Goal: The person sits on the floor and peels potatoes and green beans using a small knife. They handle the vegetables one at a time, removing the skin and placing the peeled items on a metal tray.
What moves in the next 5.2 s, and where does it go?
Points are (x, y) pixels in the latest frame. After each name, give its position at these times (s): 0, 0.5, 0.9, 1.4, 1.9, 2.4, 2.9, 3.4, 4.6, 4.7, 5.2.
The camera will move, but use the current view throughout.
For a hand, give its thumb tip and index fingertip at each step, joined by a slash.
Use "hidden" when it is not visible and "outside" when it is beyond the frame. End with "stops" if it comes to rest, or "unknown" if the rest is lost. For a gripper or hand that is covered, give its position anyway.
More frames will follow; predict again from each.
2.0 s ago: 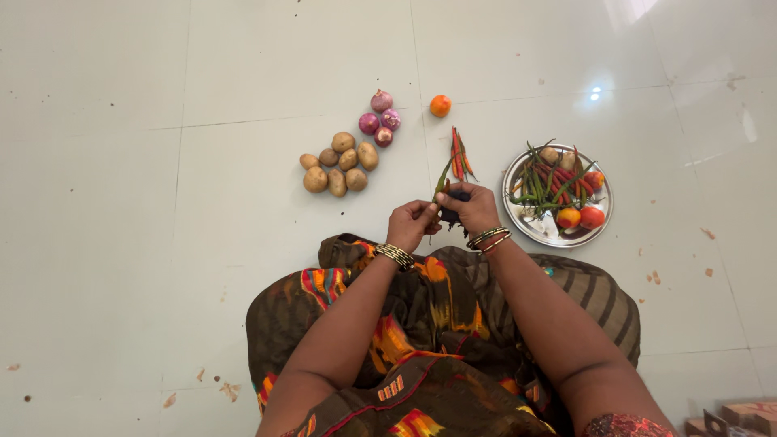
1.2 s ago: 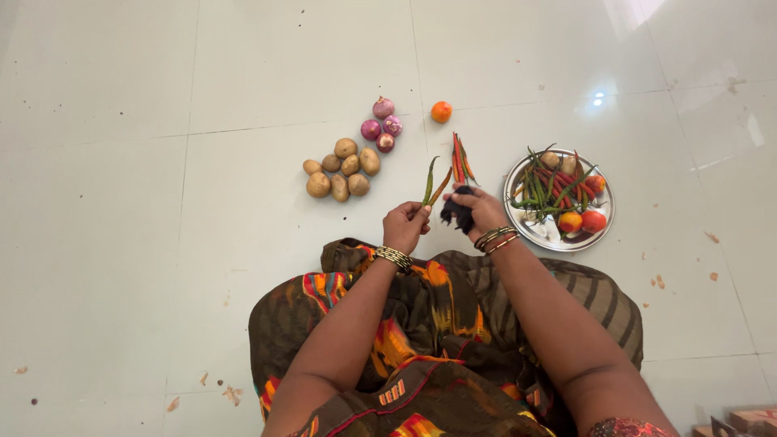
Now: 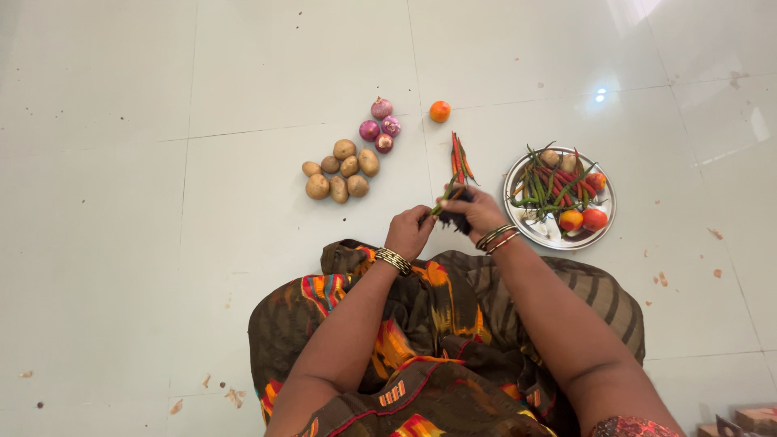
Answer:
dark cloth: (455, 215) (465, 207) (467, 203) (459, 212) (453, 219) (453, 218) (542, 176) (503, 191) (484, 221) (481, 222) (440, 216)
pair of long chilies, green and orange-red: (446, 198) (446, 203) (445, 204) (444, 202) (446, 199) (451, 200) (564, 151) (522, 162) (483, 202) (478, 206) (431, 200)
left hand: (434, 216)/(431, 214) (437, 219)/(433, 217) (436, 219)/(433, 217) (435, 219)/(432, 217) (435, 219)/(431, 217) (435, 218)/(433, 210) (289, 281)/(283, 267) (288, 372)/(298, 344) (265, 343)/(261, 347) (261, 328)/(261, 332) (415, 220)/(412, 219)
right hand: (446, 203)/(447, 189) (451, 198)/(453, 184) (453, 194)/(458, 181) (447, 199)/(451, 185) (441, 204)/(446, 190) (445, 205)/(449, 191) (542, 158)/(553, 148) (506, 166)/(514, 152) (472, 217)/(475, 206) (469, 216)/(472, 204) (426, 205)/(428, 195)

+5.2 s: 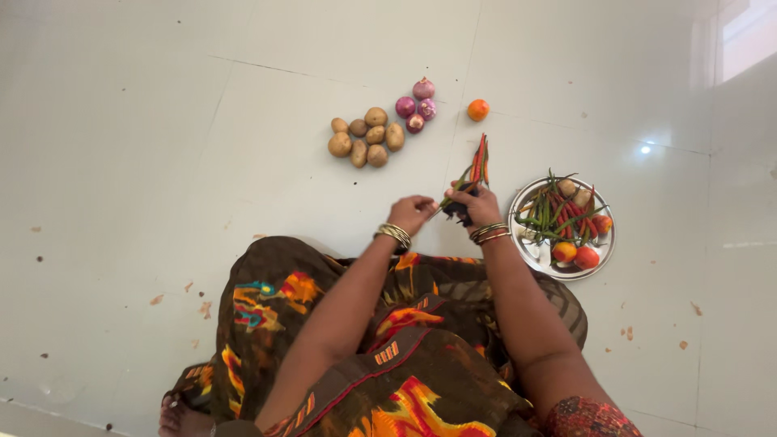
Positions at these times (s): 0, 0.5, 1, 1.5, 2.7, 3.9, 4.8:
dark cloth: (459, 208) (457, 197) (464, 185) (460, 190) (461, 187) (511, 176) (505, 177)
pair of long chilies, green and orange-red: (456, 189) (447, 187) (445, 187) (443, 190) (442, 190) (454, 151) (475, 143)
left hand: (434, 204)/(430, 202) (437, 199)/(433, 205) (436, 198)/(429, 206) (436, 198)/(429, 207) (436, 200)/(429, 208) (446, 168)/(439, 177) (478, 165)/(463, 147)
right hand: (450, 192)/(454, 184) (445, 183)/(449, 177) (451, 173)/(454, 168) (447, 177)/(450, 172) (445, 177)/(451, 169) (508, 158)/(519, 156) (505, 161)/(513, 157)

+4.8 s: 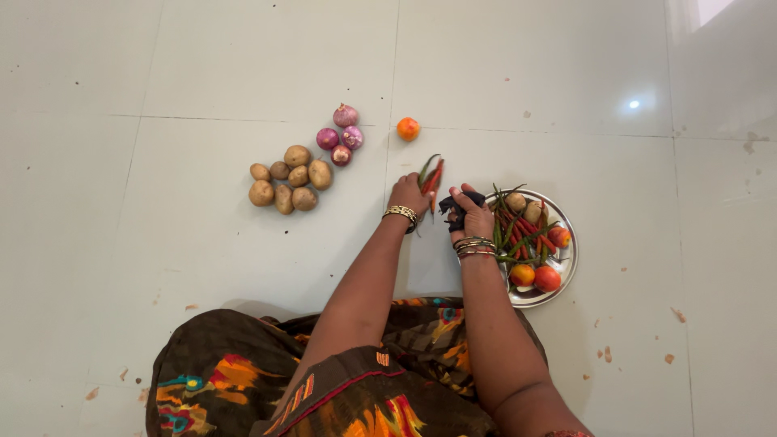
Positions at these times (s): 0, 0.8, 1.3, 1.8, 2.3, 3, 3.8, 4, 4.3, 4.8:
dark cloth: (459, 208) (469, 217) (550, 233) (492, 236) (505, 235) (500, 233) (525, 230) (543, 233) (512, 245) (409, 263)
pair of green chilies: hidden hidden hidden hidden hidden hidden hidden hidden (508, 221) (401, 243)
left hand: (433, 195)/(416, 178) (250, 255)/(235, 245) (260, 256)/(254, 250) (270, 260)/(265, 254) (272, 261)/(269, 257) (275, 261)/(272, 257) (279, 259)/(276, 255) (281, 258)/(279, 254) (299, 250)/(296, 244) (390, 266)/(389, 261)
right hand: (455, 193)/(464, 185) (458, 211)/(456, 212) (533, 230)/(537, 224) (494, 242)/(495, 229) (503, 239)/(518, 233) (501, 240)/(507, 228) (512, 230)/(522, 226) (527, 222)/(530, 223) (509, 220)/(508, 219) (392, 257)/(392, 253)

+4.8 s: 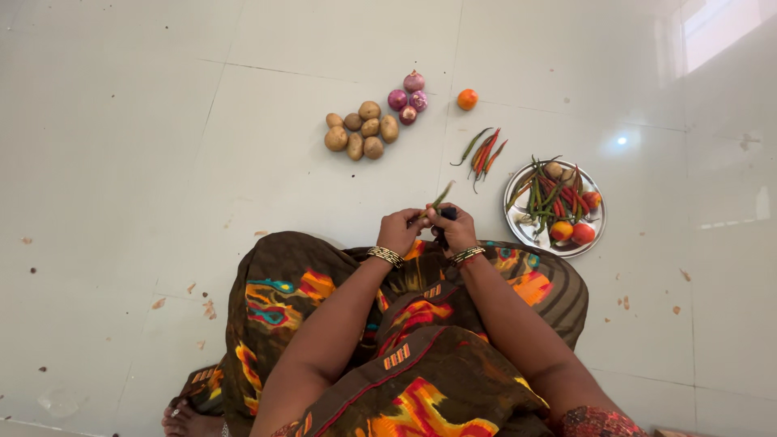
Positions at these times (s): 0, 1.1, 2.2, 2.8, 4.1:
dark cloth: (446, 217) (427, 221) (418, 202) stops
pair of green chilies: (439, 198) (394, 196) (402, 187) (403, 186) (413, 186)
left hand: (428, 218)/(425, 215) (403, 209)/(411, 214) (404, 204)/(406, 213) (403, 203)/(405, 214) (408, 212)/(404, 220)
right hand: (431, 209)/(430, 207) (421, 220)/(420, 199) (420, 200)/(412, 191) (422, 193)/(420, 184) (416, 201)/(414, 187)

